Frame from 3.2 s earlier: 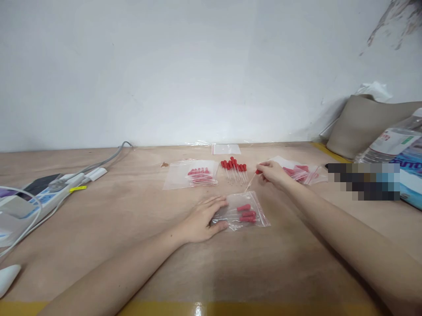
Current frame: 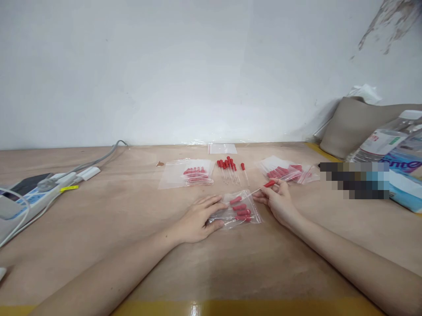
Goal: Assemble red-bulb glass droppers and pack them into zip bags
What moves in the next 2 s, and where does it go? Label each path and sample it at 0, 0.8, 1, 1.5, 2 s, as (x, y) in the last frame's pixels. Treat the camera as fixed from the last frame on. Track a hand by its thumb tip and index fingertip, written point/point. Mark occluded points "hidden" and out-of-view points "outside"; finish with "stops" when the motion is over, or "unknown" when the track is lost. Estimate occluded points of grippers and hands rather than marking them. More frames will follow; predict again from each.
clear zip bag of droppers: (235, 210) (234, 208) (234, 208) (251, 192) (272, 172)
left hand: (224, 224)/(229, 206) (224, 223)/(229, 199) (224, 222)/(229, 198) (201, 190)/(199, 175) (181, 182)/(176, 172)
right hand: (261, 186)/(272, 181) (245, 201)/(246, 202) (247, 200)/(249, 209) (267, 177)/(271, 178) (275, 169)/(288, 162)

